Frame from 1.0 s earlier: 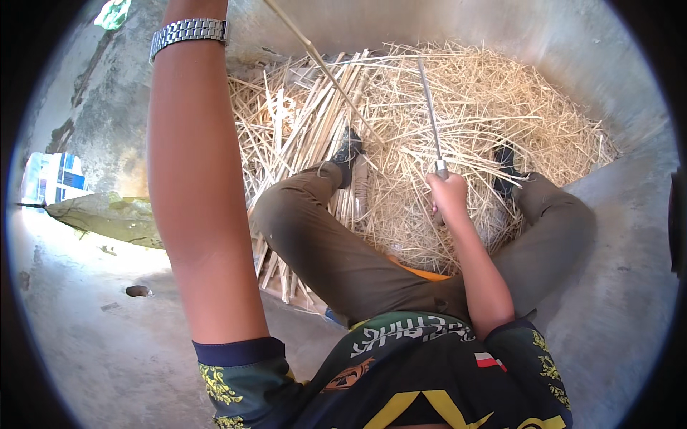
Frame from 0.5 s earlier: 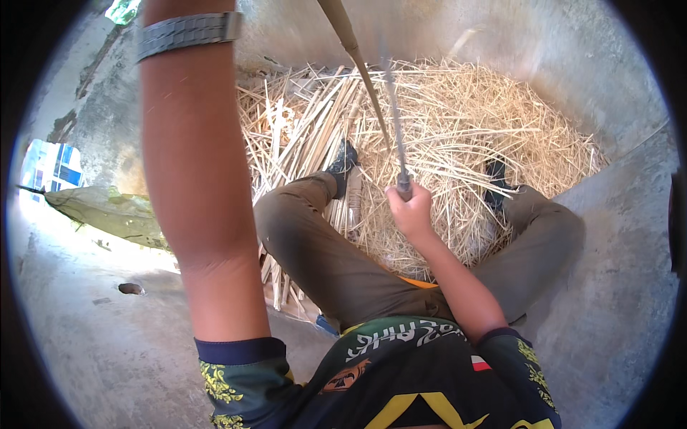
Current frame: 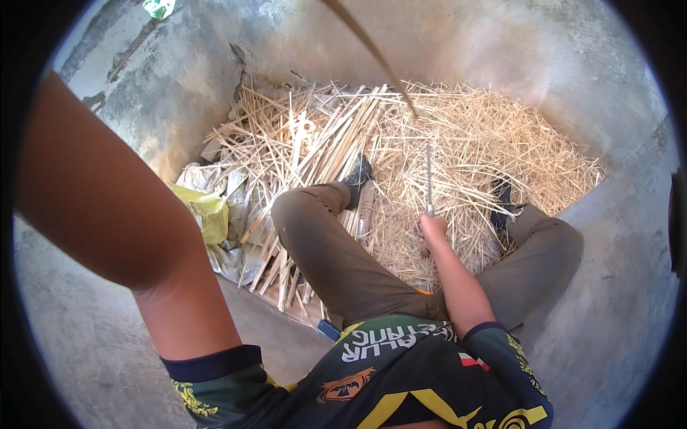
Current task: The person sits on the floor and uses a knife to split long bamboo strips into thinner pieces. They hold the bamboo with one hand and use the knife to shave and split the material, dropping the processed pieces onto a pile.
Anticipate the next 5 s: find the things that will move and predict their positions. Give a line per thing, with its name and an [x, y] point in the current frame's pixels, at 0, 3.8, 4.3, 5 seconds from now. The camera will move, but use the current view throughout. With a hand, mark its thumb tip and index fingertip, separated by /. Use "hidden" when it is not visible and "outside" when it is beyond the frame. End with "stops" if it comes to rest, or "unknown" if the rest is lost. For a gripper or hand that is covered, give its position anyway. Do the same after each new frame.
long bamboo strip: [367, 43] hidden hidden [381, 92]
long-bladed knife: [429, 191] [389, 186] [392, 195] [403, 181]
right hand: [424, 216]/[426, 222] [392, 209]/[393, 218] [399, 215]/[400, 220] [401, 212]/[403, 220]

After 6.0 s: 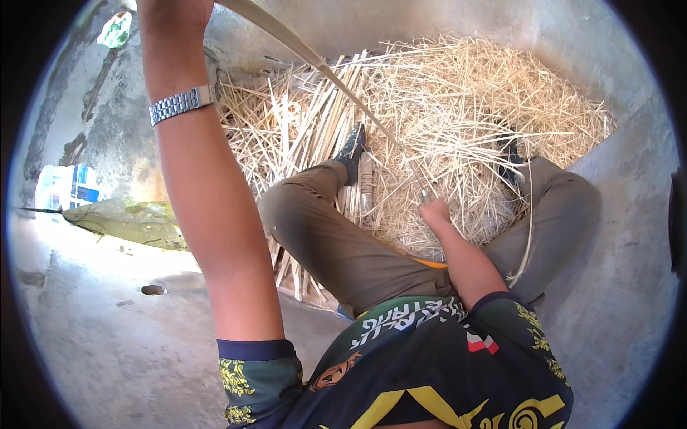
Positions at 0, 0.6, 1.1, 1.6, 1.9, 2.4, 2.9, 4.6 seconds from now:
long bamboo strip: [319, 64] [316, 62] [306, 65] [290, 70] [348, 84] [404, 104] [398, 80] [289, 155]
long-bladed knife: [420, 182] [411, 188] [413, 174] [416, 174] [412, 176] [400, 161] [405, 170] [411, 177]
right hand: [420, 200]/[423, 206] [415, 203]/[420, 207] [414, 192]/[417, 197] [422, 202]/[429, 206] [416, 204]/[424, 203] [413, 203]/[420, 198] [424, 194]/[433, 182] [420, 213]/[424, 210]

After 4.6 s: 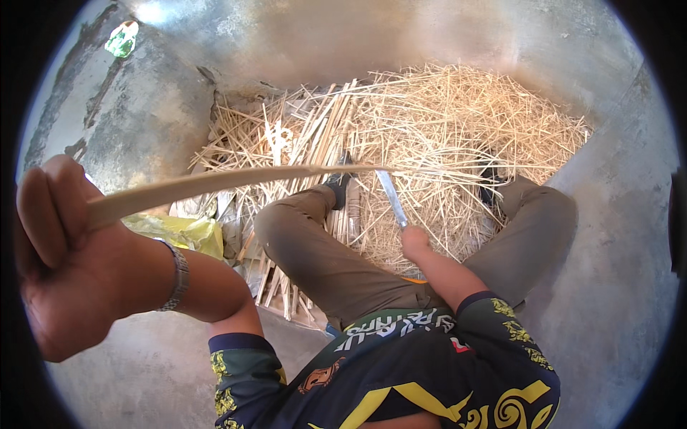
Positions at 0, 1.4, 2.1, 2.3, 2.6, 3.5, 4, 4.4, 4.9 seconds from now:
long bamboo strip: [284, 173] [313, 81] [290, 110] [281, 119] [285, 125] [279, 135] [268, 137] [269, 136] [268, 124]
long-bladed knife: [394, 202] [346, 150] [298, 147] [287, 148] [302, 153] [329, 163] [333, 149] [334, 148] [327, 151]
right hand: [403, 236]/[407, 233] [358, 206]/[362, 216] [321, 193]/[328, 203] [318, 198]/[325, 203] [326, 206]/[333, 215] [357, 222]/[365, 230] [358, 222]/[369, 229] [364, 214]/[371, 221] [357, 214]/[362, 219]

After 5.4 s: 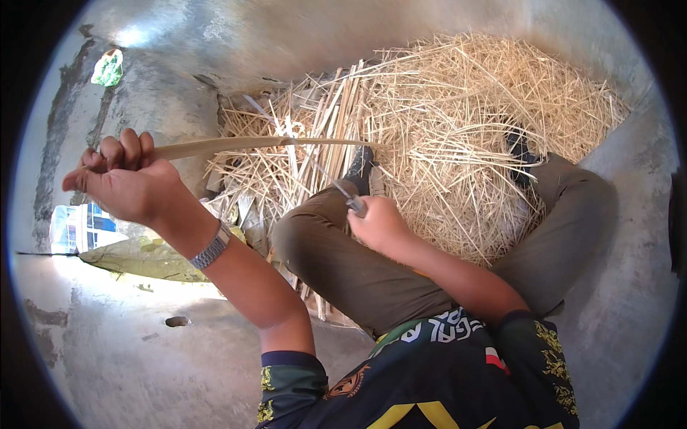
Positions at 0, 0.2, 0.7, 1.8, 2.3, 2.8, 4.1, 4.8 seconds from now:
long bamboo strip: [268, 142] [278, 153] [274, 137] [285, 117] [275, 116] [267, 115] [259, 134] [268, 120]
long-bladed knife: [327, 177] [365, 181] [371, 176] [419, 190] [386, 158] [367, 152] [341, 160] [407, 181]
left hand: [53, 195]/[98, 165] [53, 230]/[101, 189] [46, 204]/[100, 169] [114, 101]/[138, 109] unknown
right hand: [357, 215]/[362, 217] [374, 212]/[377, 216] [386, 208]/[387, 212] [422, 210]/[424, 214] [395, 193]/[400, 201] [381, 188]/[385, 195] [365, 190]/[370, 193] [409, 197]/[411, 203]

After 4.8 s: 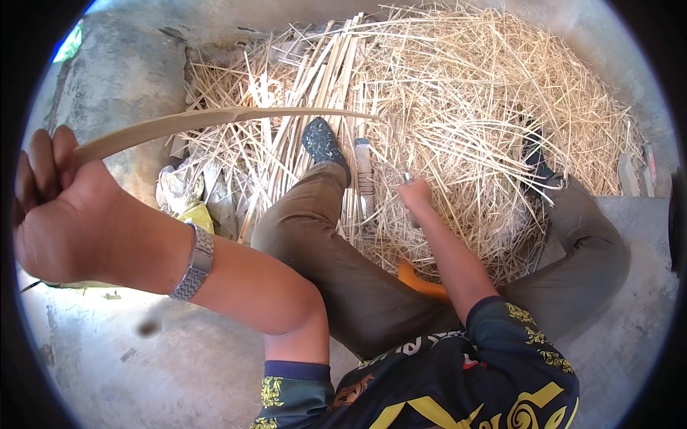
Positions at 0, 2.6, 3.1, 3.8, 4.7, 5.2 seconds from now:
long bamboo strip: [225, 115] hidden [192, 144] [178, 153] [198, 136] [210, 128]
long-bladed knife: [404, 166] [400, 143] [394, 168] [397, 137] [410, 116] [410, 123]
right hand: [404, 186]/[405, 192] [405, 179]/[412, 184] [403, 181]/[409, 183] [408, 175]/[414, 180] [408, 160]/[413, 169] [412, 169]/[420, 177]

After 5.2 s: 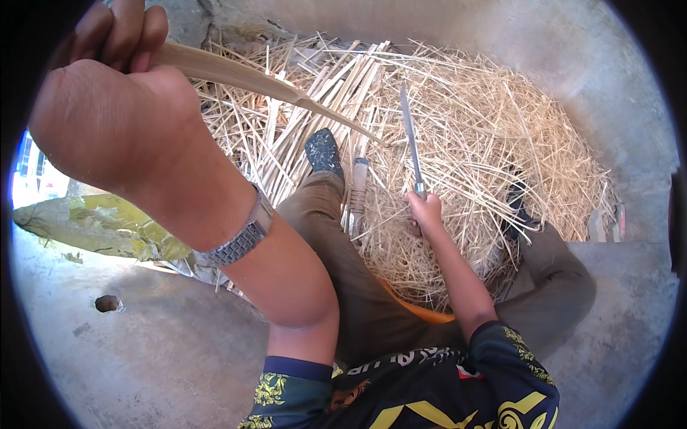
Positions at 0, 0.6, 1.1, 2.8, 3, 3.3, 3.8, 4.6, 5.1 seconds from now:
long bamboo strip: [281, 91] [264, 88] [254, 96] hidden hidden hidden hidden [323, 89] [326, 96]
long-bladed knife: [413, 152] [403, 173] [406, 184] [412, 159] [409, 187] [410, 184] [406, 184] [382, 127] [368, 172]
right hand: [407, 194]/[412, 204] [404, 209]/[407, 216] [405, 213]/[408, 220] [413, 202]/[417, 208] [418, 207]/[420, 210] [405, 211]/[410, 218] [414, 212]/[415, 214] [385, 195]/[393, 205] [366, 204]/[370, 213]

